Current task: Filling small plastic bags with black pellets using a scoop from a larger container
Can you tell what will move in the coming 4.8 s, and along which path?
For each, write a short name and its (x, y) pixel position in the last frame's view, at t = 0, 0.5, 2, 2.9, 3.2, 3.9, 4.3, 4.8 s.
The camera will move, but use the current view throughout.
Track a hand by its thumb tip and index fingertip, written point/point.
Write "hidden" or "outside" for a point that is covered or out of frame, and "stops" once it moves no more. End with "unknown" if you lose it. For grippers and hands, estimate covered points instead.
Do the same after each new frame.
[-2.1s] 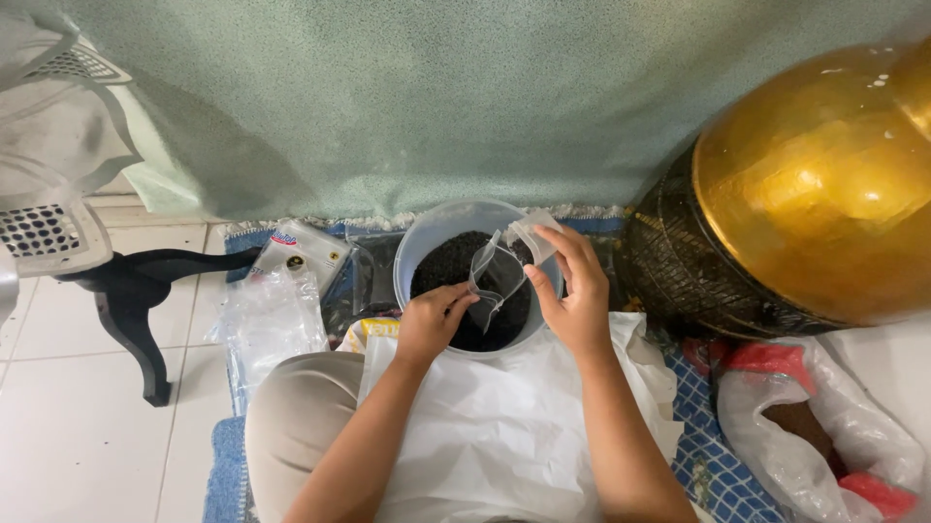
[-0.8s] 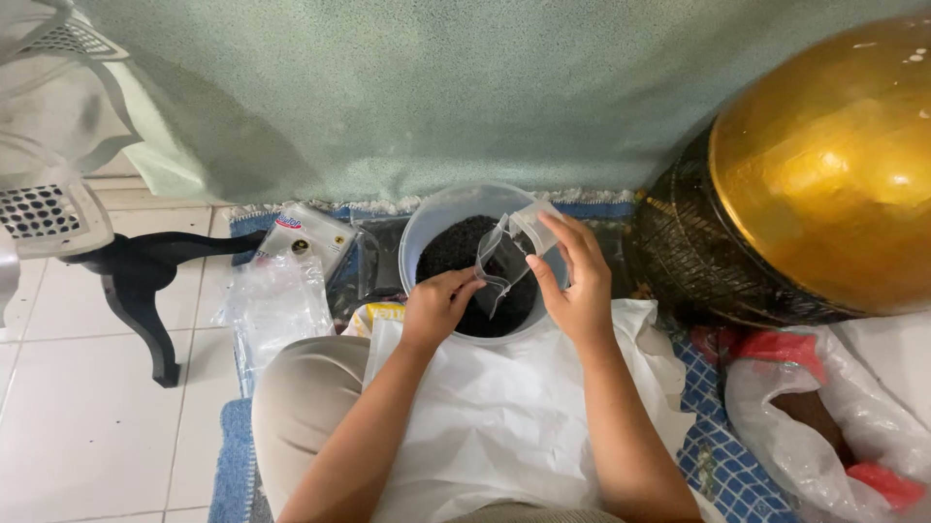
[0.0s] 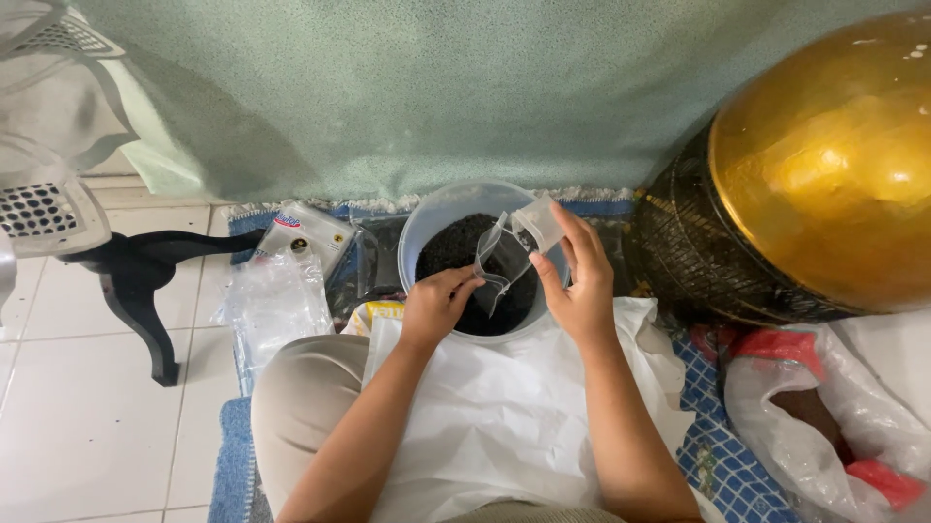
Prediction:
small clear plastic bag: (502, 260) (503, 260) (504, 262) (486, 258) (484, 229) (519, 250) (518, 261) (523, 261)
small translucent square scoop cup: (540, 224) (543, 224) (544, 226) (514, 272) (512, 266) (448, 229) (447, 245) (445, 262)
left hand: (483, 280)/(478, 267) (482, 280)/(477, 268) (481, 282)/(477, 269) (464, 260)/(458, 255) (456, 244)/(449, 246) (489, 288)/(491, 300) (468, 285)/(469, 296) (425, 315)/(424, 325)
right hand: (536, 253)/(552, 211) (538, 253)/(558, 211) (543, 254)/(550, 219) (511, 283)/(508, 256) (520, 280)/(513, 251) (447, 239)/(448, 214) (473, 218)/(475, 230) (426, 260)/(436, 223)

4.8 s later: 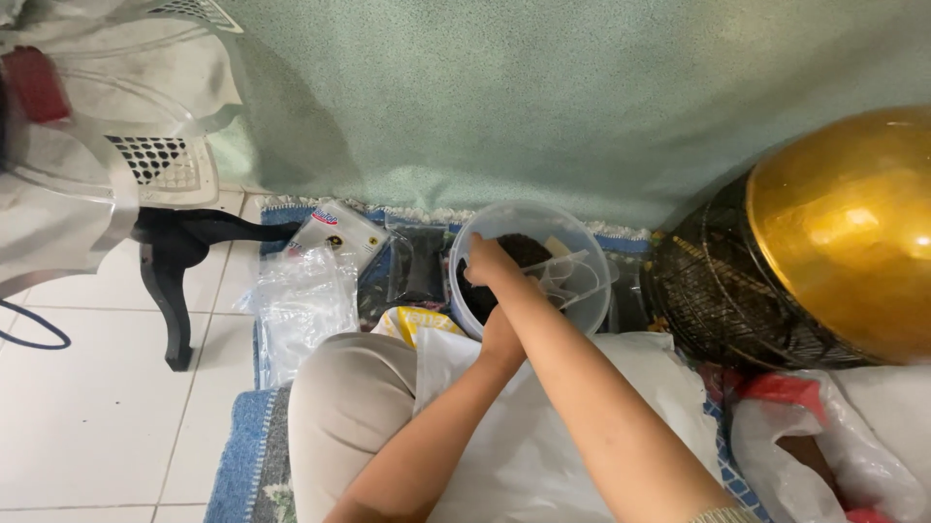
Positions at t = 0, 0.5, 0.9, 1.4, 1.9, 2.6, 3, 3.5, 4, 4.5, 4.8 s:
small clear plastic bag: (560, 280) (564, 285) (576, 286) (543, 313) (548, 270) (553, 273) (555, 271) (563, 265) stops
small translucent square scoop cup: (483, 273) (477, 288) (491, 261) (544, 220) (644, 217) (624, 238) (619, 240) (599, 252) (616, 249) stops
left hand: (457, 323)/(456, 333) (526, 314)/(523, 323) (535, 314)/(530, 323) (528, 300)/(532, 288) (526, 283)/(523, 287) (526, 289)/(528, 290) (531, 286)/(532, 287) (551, 288)/(556, 271) (549, 286)/(550, 281) (543, 283)/(550, 273) (547, 286)/(550, 271)
right hand: (465, 269)/(476, 235) (472, 284)/(471, 280) (501, 256)/(499, 242) (560, 218)/(562, 206) (650, 230)/(685, 193) (624, 259)/(660, 224) (618, 264)/(643, 234) (600, 276)/(614, 245) (618, 275)/(667, 232) stops

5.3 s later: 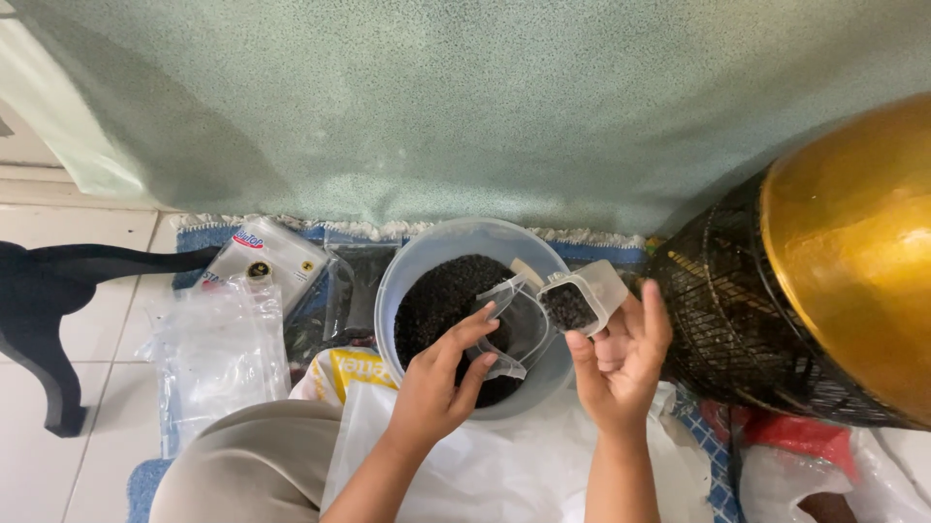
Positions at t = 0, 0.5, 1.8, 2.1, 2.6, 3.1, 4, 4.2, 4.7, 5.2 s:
right hand: (579, 338)/(653, 287) (579, 339)/(624, 291) (568, 338)/(611, 290) (573, 341)/(628, 290) (576, 341)/(636, 292) (575, 339)/(602, 294) (575, 338)/(622, 292) (568, 336)/(593, 294) (571, 337)/(598, 295) (570, 336)/(589, 295)

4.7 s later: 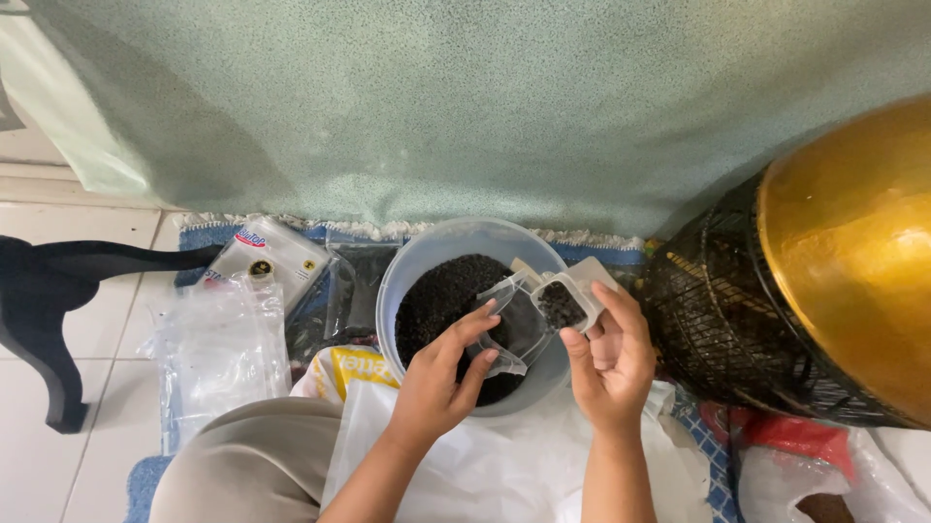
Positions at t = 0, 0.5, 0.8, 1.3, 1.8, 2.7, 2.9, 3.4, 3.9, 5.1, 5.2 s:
left hand: (492, 354)/(496, 322) (491, 353)/(496, 323) (492, 353)/(496, 324) (491, 354)/(496, 321) (485, 354)/(511, 347) (488, 356)/(506, 355) stops
right hand: (571, 333)/(597, 291) (569, 332)/(588, 291) (572, 332)/(595, 288) (571, 330)/(592, 293) (572, 334)/(596, 295) (575, 334)/(601, 293) (573, 337)/(627, 288) (573, 337)/(647, 291) (573, 340)/(632, 295) (572, 336)/(606, 297) (574, 338)/(638, 288)

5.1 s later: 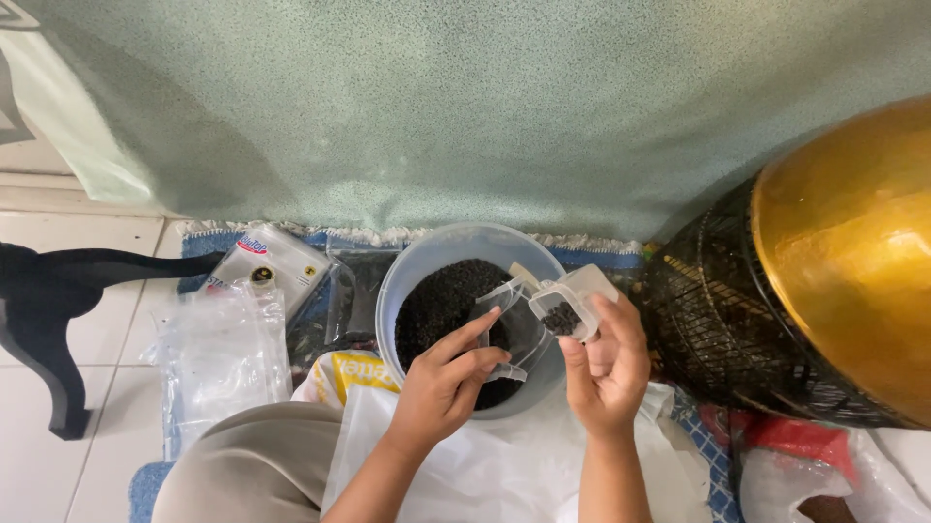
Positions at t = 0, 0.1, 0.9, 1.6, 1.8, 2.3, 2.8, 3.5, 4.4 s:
right hand: (569, 339)/(601, 299) (571, 340)/(633, 291) (572, 339)/(597, 299) (574, 340)/(636, 297) (572, 341)/(635, 299) (569, 339)/(611, 297) (574, 341)/(624, 299) (566, 338)/(588, 302) (566, 337)/(597, 297)

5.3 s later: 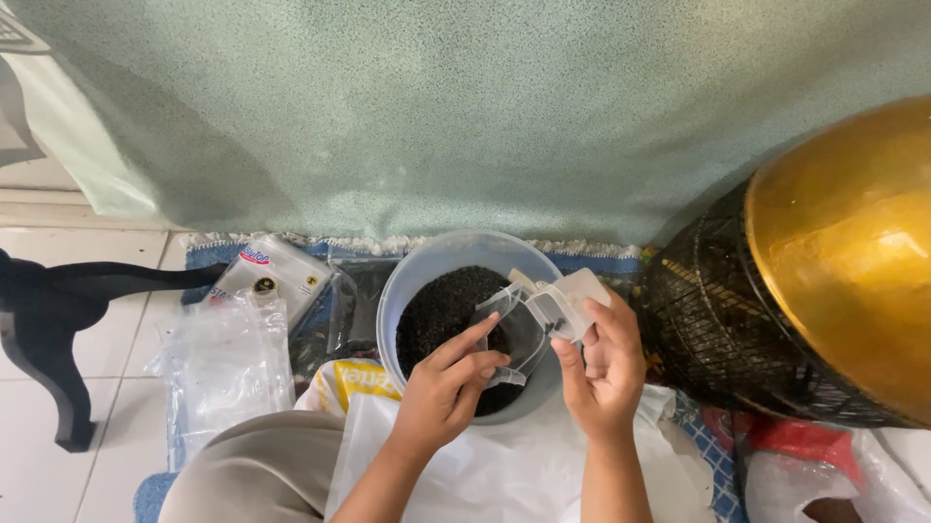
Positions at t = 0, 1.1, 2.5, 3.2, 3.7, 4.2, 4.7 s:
small clear plastic bag: (512, 334) (468, 320) (413, 306) (423, 284) (422, 280) stops
small translucent square scoop cup: (567, 307) (530, 301) (488, 377) (472, 380) (448, 377) (471, 371) (450, 372)
left hand: (484, 364)/(504, 363) (442, 349)/(436, 349) (392, 310)/(383, 310) (441, 315)/(405, 338) (431, 314)/(413, 337) (430, 320)/(419, 332) (424, 320)/(420, 333)
right hand: (564, 342)/(588, 308) (530, 314)/(517, 278) (494, 388)/(507, 350) (465, 392)/(493, 363) (441, 390)/(447, 367) (464, 382)/(487, 347) (456, 360)/(452, 344)

